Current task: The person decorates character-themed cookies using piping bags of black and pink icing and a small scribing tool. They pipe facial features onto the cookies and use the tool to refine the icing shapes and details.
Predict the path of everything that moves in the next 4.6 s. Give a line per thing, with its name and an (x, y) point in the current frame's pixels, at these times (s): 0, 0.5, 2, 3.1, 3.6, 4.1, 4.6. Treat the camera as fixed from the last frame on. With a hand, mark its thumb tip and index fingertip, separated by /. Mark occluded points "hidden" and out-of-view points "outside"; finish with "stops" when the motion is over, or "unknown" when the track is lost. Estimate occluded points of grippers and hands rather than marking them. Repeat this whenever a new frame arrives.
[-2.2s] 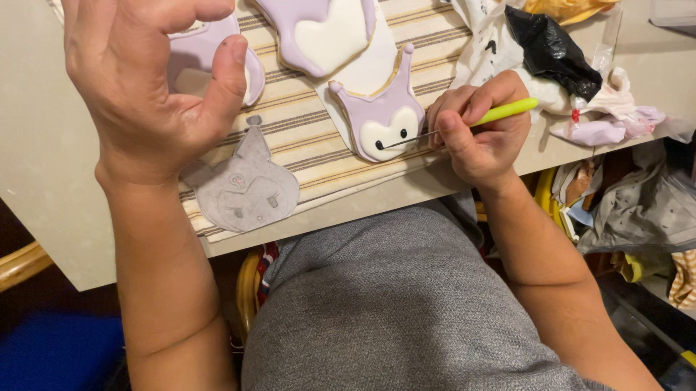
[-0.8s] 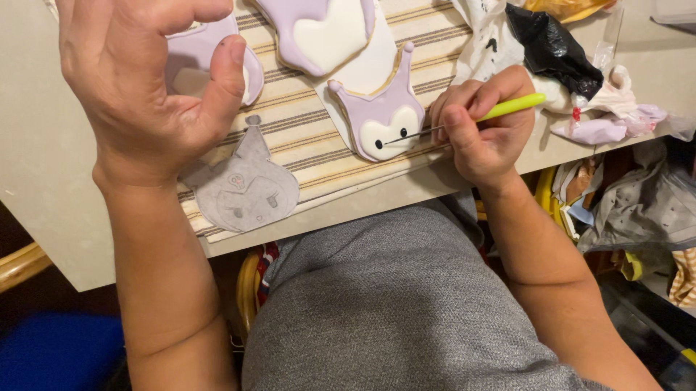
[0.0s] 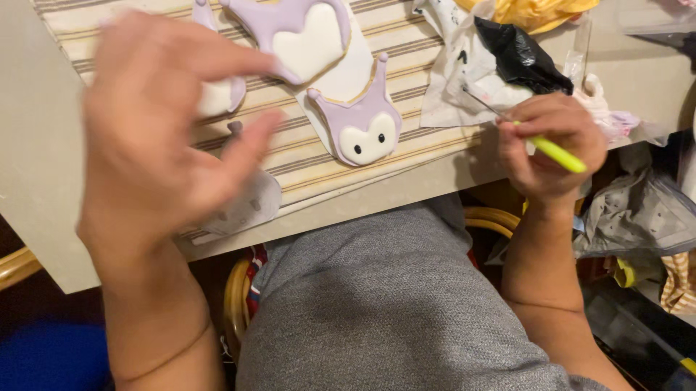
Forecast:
yellow-handled scribing tool: (530, 135) (477, 168) (451, 119) stops
black icing piping bag: (522, 56) (522, 56) (560, 58) (578, 8) outside (570, 4) (595, 57)
small black-stained wiping tissue: (438, 14) (438, 14) (483, 27) (452, 22) (457, 21) (440, 13) (425, 6)
left hand: (256, 118)/(244, 78) (433, 163)/(449, 116) (443, 33)/outside (421, 10)/(415, 9) (459, 30)/outside (453, 10)/(452, 1) (435, 39)/(408, 3)
right hand: (510, 119)/(533, 118) (470, 162)/(470, 158) (591, 89)/(607, 75) outside outside outside outside/(686, 45)

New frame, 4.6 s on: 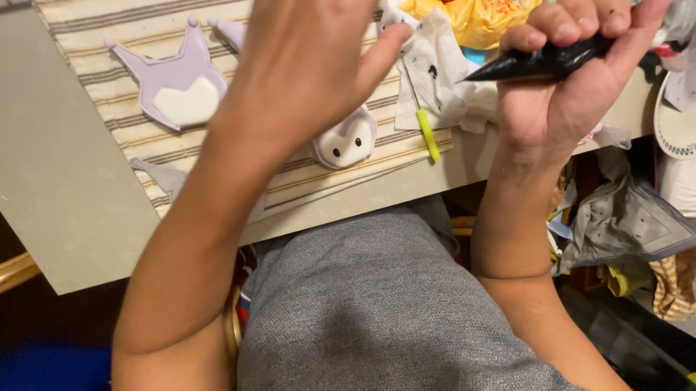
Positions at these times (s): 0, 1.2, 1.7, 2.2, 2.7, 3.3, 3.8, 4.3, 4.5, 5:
black icing piping bag: (546, 61) (452, 101) (445, 105) (442, 103) (440, 102) (442, 102) (444, 100) (443, 99) (444, 100) (451, 107)
left hand: (398, 37)/(373, 8) (103, 46)/(94, 53) (100, 54)/(107, 50) (92, 52)/(102, 56) (98, 57)/(106, 76) (94, 61)/(102, 75) (90, 65)/(102, 74) (94, 63)/(102, 80) (101, 64)/(108, 86) (104, 64)/(111, 86)
right hand: outside/(615, 44) (551, 57)/(480, 88) (537, 56)/(473, 88) (531, 53)/(469, 89) (526, 52)/(466, 92) (531, 52)/(469, 93) (533, 53)/(470, 91) (527, 56)/(471, 92) (532, 52)/(472, 91) (549, 60)/(481, 93)

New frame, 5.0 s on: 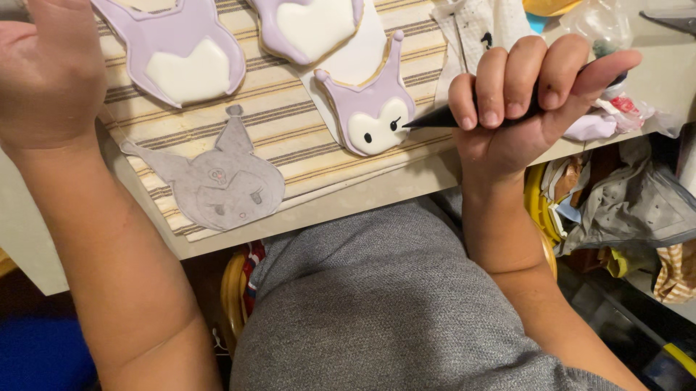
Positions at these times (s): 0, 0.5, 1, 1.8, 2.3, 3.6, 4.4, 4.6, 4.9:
black icing piping bag: (502, 108) (496, 109) (495, 109) (495, 109) (498, 105) (474, 127) (451, 138) stops
left hand: (58, 24)/(70, 52) (38, 35)/(60, 31) (37, 35)/(58, 22) (34, 36)/(55, 16) (45, 30)/(60, 31) (61, 26)/(69, 49) (66, 30)/(74, 51) stops
right hand: (641, 63)/(544, 96) (627, 69)/(536, 96) (629, 68)/(536, 94) (625, 67)/(534, 96) (627, 64)/(535, 95) (620, 95)/(514, 119) (560, 122)/(475, 135) (559, 121)/(472, 140) (561, 119)/(476, 136)

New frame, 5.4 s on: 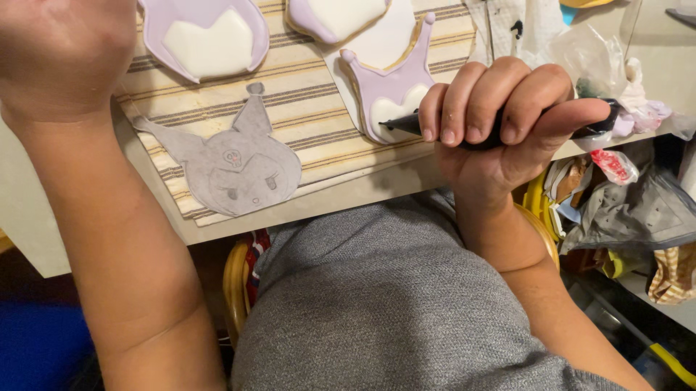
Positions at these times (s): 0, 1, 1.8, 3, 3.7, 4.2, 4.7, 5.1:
black icing piping bag: (487, 126) (503, 125) (491, 147) (487, 147) (495, 145) (620, 125) (645, 54) outside
right hand: (607, 114)/(511, 128) (628, 111)/(526, 124) (614, 144)/(516, 147) (595, 152)/(506, 150) (607, 149)/(515, 145) outside/(680, 164) outside outside

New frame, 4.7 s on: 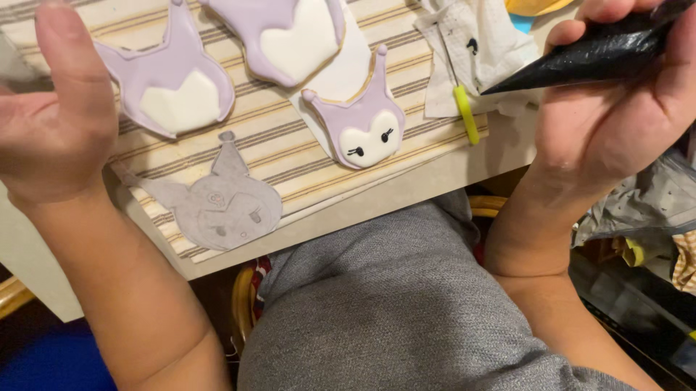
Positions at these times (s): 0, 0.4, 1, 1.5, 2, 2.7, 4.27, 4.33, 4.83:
yellow-handled scribing tool: (461, 97) (461, 97) (461, 97) (482, 115) (471, 141) (453, 155) (454, 162) (453, 162) (458, 155)
black icing piping bag: (593, 56) (571, 7) (525, 39) stops
left hand: (59, 44)/(54, 14) (68, 53)/(66, 13) (70, 45)/(65, 19) (69, 44)/(63, 26) (75, 51)/(62, 27) (79, 55)/(66, 29) (81, 60)/(69, 47) (86, 66)/(73, 56) (91, 71)/(81, 62)
right hand: outside/(655, 44) outside (530, 77)/(548, 90) (480, 131)/(499, 123) (502, 145)/(482, 132) (427, 151)/(460, 144) (425, 155)/(457, 151) (426, 154)/(459, 151) (430, 147)/(463, 142)

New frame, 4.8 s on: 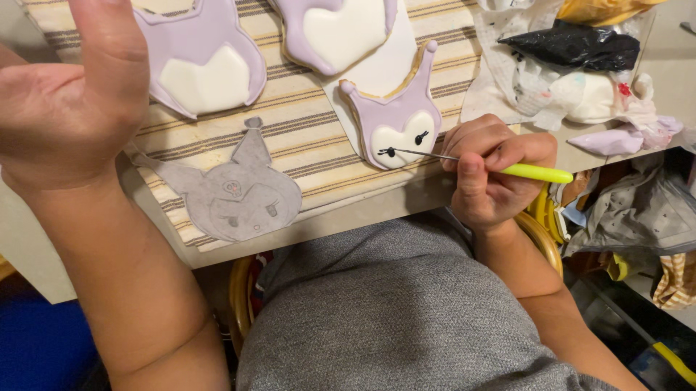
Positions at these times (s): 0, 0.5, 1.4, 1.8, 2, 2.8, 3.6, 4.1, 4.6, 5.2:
yellow-handled scribing tool: (498, 167) (544, 160) (631, 127) (544, 142) (502, 123) (477, 109) stops
black icing piping bag: (574, 47) (574, 47) (574, 47) (574, 47) (574, 47) (582, 51) (606, 61) (589, 56) (578, 73) (597, 73)
small black-stained wiping tissue: (499, 4) (499, 4) (499, 4) (499, 4) (499, 4) (499, 4) hidden hidden outside outside
left hand: (93, 27)/(82, 14) (202, 48)/outside (334, 134)/(422, 70) (213, 58)/outside (207, 53)/outside (222, 58)/(199, 11) unknown
right hand: (466, 154)/(502, 153) (534, 151)/(561, 145) (596, 137)/(582, 119) (537, 123)/(559, 113) (449, 162)/(489, 100) (590, 96)/(623, 57) (621, 105)/(638, 78) (608, 102)/(620, 70) (576, 111)/(616, 73) (504, 125)/(534, 103)

